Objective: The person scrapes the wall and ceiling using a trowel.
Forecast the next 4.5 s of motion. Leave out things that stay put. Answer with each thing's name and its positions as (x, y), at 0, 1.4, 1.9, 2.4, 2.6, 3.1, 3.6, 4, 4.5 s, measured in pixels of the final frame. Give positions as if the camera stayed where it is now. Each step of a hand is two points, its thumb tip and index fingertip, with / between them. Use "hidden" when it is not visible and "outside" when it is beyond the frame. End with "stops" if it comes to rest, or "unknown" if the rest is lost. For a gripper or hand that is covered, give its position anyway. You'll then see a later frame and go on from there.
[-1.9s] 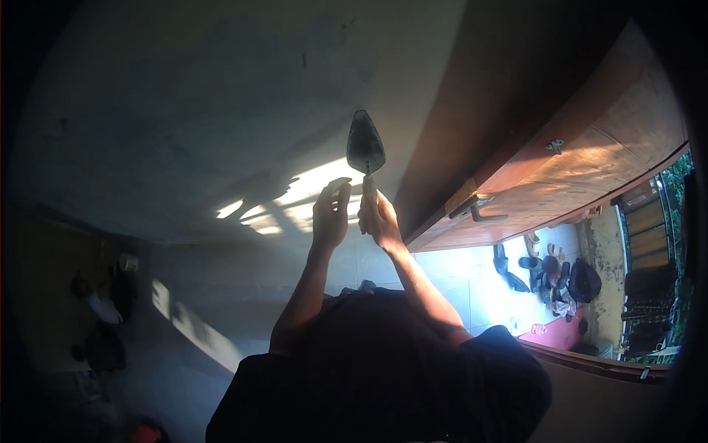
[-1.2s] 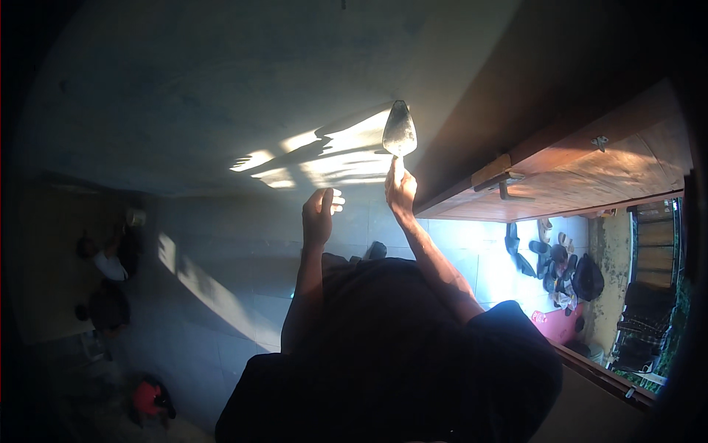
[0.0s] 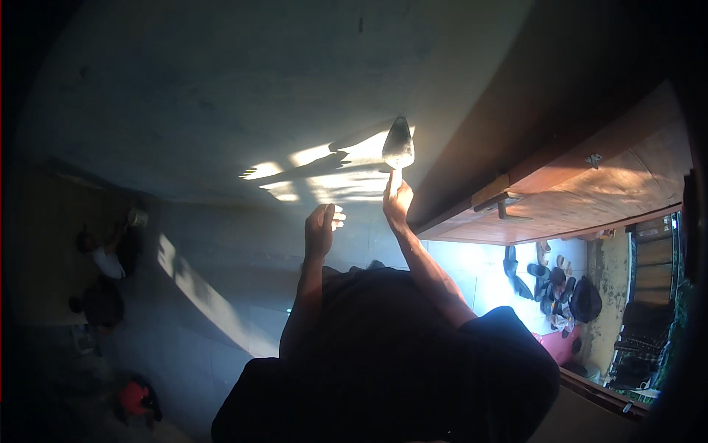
left hand: (332, 204)/(340, 208) (310, 213)/(320, 219) (305, 214)/(315, 220) (310, 214)/(318, 220) (314, 215)/(321, 220) (307, 219)/(316, 225) stops

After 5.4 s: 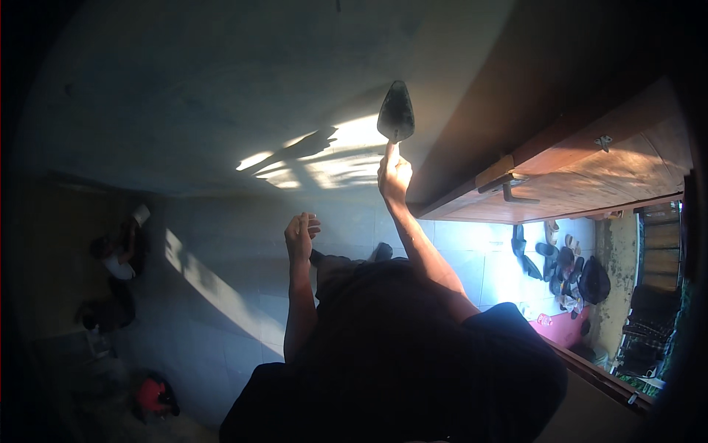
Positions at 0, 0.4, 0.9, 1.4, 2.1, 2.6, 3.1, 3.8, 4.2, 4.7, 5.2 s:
pointed metal trowel: (396, 122) (393, 132) (413, 110) (296, 181) (209, 212) (199, 231) (203, 256) (220, 154) (225, 127) (182, 75) (165, 60)
left hand: (301, 214)/(312, 219) (303, 212)/(313, 217) (322, 205)/(329, 207) (311, 195)/(317, 189) (222, 219)/(233, 219) (213, 239)/(221, 235) (213, 265)/(225, 261) (230, 178)/(239, 176) (230, 157)/(234, 152) (187, 121)/(185, 109) (174, 108)/(173, 95)
right hand: (388, 148)/(385, 174) (386, 157)/(387, 175) (395, 137)/(394, 164) (337, 183)/(341, 203) (295, 82)/(324, 39) (274, 92)/(321, 41) (272, 83)/(320, 30) (292, 95)/(330, 29) (288, 95)/(319, 31) (278, 102)/(310, 37) (267, 107)/(302, 36)

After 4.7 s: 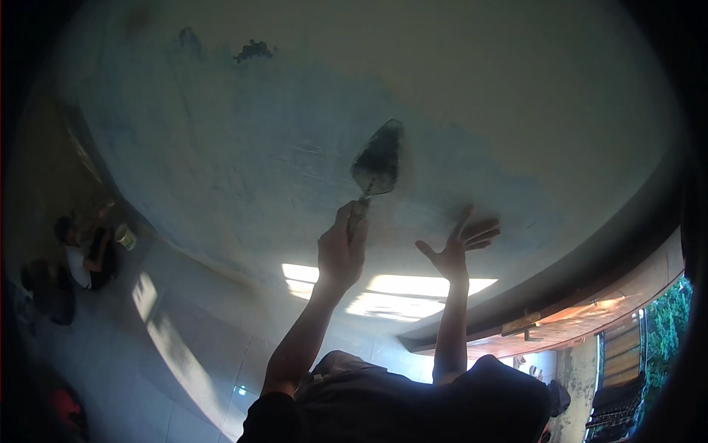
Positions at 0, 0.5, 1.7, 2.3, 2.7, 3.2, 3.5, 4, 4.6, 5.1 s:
pointed metal trowel: (376, 172) (387, 149) (303, 250) (321, 241) (408, 252) (439, 238) (414, 257) (415, 245) (431, 214) (452, 194)
left hand: (360, 221)/(354, 205) (372, 206)/(364, 186) (313, 288)/(321, 292) (320, 279)/(334, 285) (401, 292)/(400, 282) (362, 298)/(364, 292) (346, 305)/(349, 302) (346, 316)/(350, 317) (335, 323)/(339, 323) (331, 318)/(334, 318)
right hand: (414, 241)/(471, 206) (410, 242)/(469, 204) (432, 173)/(488, 152) (440, 203)/(482, 175) (405, 295)/(392, 288) (428, 266)/(422, 267) (407, 276)/(400, 283) (410, 262)/(401, 275) (425, 237)/(412, 258) (440, 221)/(425, 245)

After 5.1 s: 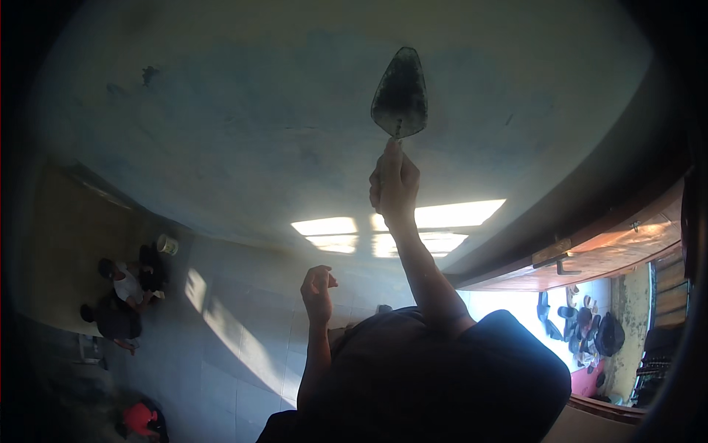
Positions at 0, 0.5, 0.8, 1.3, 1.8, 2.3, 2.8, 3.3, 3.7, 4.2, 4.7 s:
pointed metal trowel: (399, 110) (399, 123) (400, 123) (401, 118) (395, 125) (398, 125) (399, 121) (400, 125) (399, 122) (398, 131) (375, 141)
left hand: (324, 270)/(330, 269) (326, 268)/(330, 267) (356, 209)/(345, 180) (342, 227)/(323, 189) (354, 246)/(331, 197) (357, 265)/(334, 208) (374, 248)/(341, 205) (373, 236)/(335, 199) (376, 230)/(349, 194) (371, 207)/(360, 188) (374, 192)/(378, 197)
right hand: (392, 144)/(383, 176) (395, 153)/(376, 180) (395, 156)/(378, 178) (395, 153)/(382, 180) (388, 156)/(378, 177) (390, 158)/(382, 178) (391, 156)/(385, 177) (391, 159)/(384, 178) (392, 152)/(383, 171) (391, 163)/(382, 176) (498, 143)/(492, 137)

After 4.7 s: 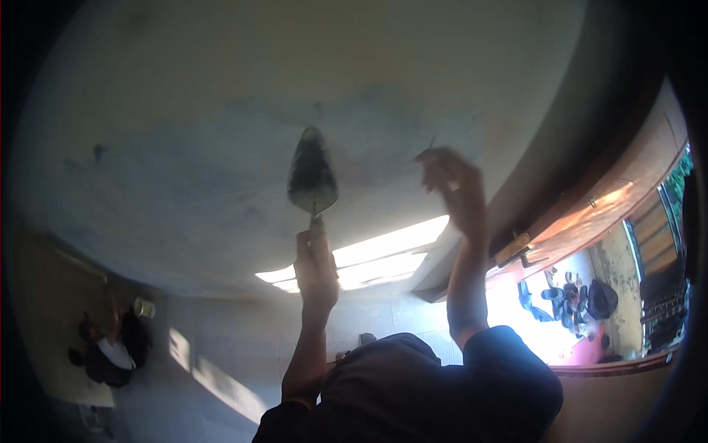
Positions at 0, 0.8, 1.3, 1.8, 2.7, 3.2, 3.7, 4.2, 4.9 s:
pointed metal trowel: (313, 186) (390, 187) (400, 184) (402, 171) (408, 163) (410, 147) (407, 158) (407, 173) (402, 153)
left hand: (320, 235)/(325, 238) (389, 239)/(372, 220) (409, 227)/(397, 234) (409, 222)/(394, 232) (416, 211)/(399, 222) (416, 199)/(400, 213) (417, 209)/(398, 223) (414, 212)/(397, 227) (407, 205)/(391, 220)

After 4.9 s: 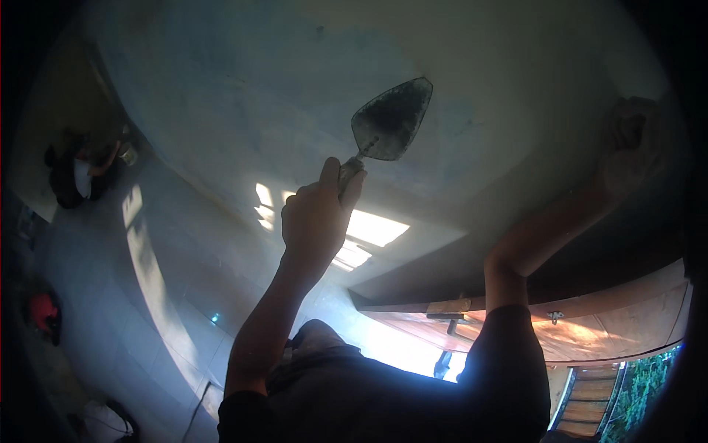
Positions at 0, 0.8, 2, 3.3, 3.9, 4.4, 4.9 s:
pointed metal trowel: (385, 131) (385, 141) (345, 158) (284, 44) (307, 56) (306, 54) (296, 58)
left hand: (357, 179)/(336, 184) (362, 185)/(341, 188) (352, 207)/(350, 201) (286, 80)/(297, 110) (310, 94)/(320, 125) (309, 85)/(322, 120) (304, 94)/(316, 122)
right hand: (652, 110)/(625, 104) (654, 109)/(626, 100) (649, 111)/(620, 105) (642, 103)/(618, 100) (647, 95)/(622, 98) (649, 100)/(624, 99) (652, 122)/(628, 116)

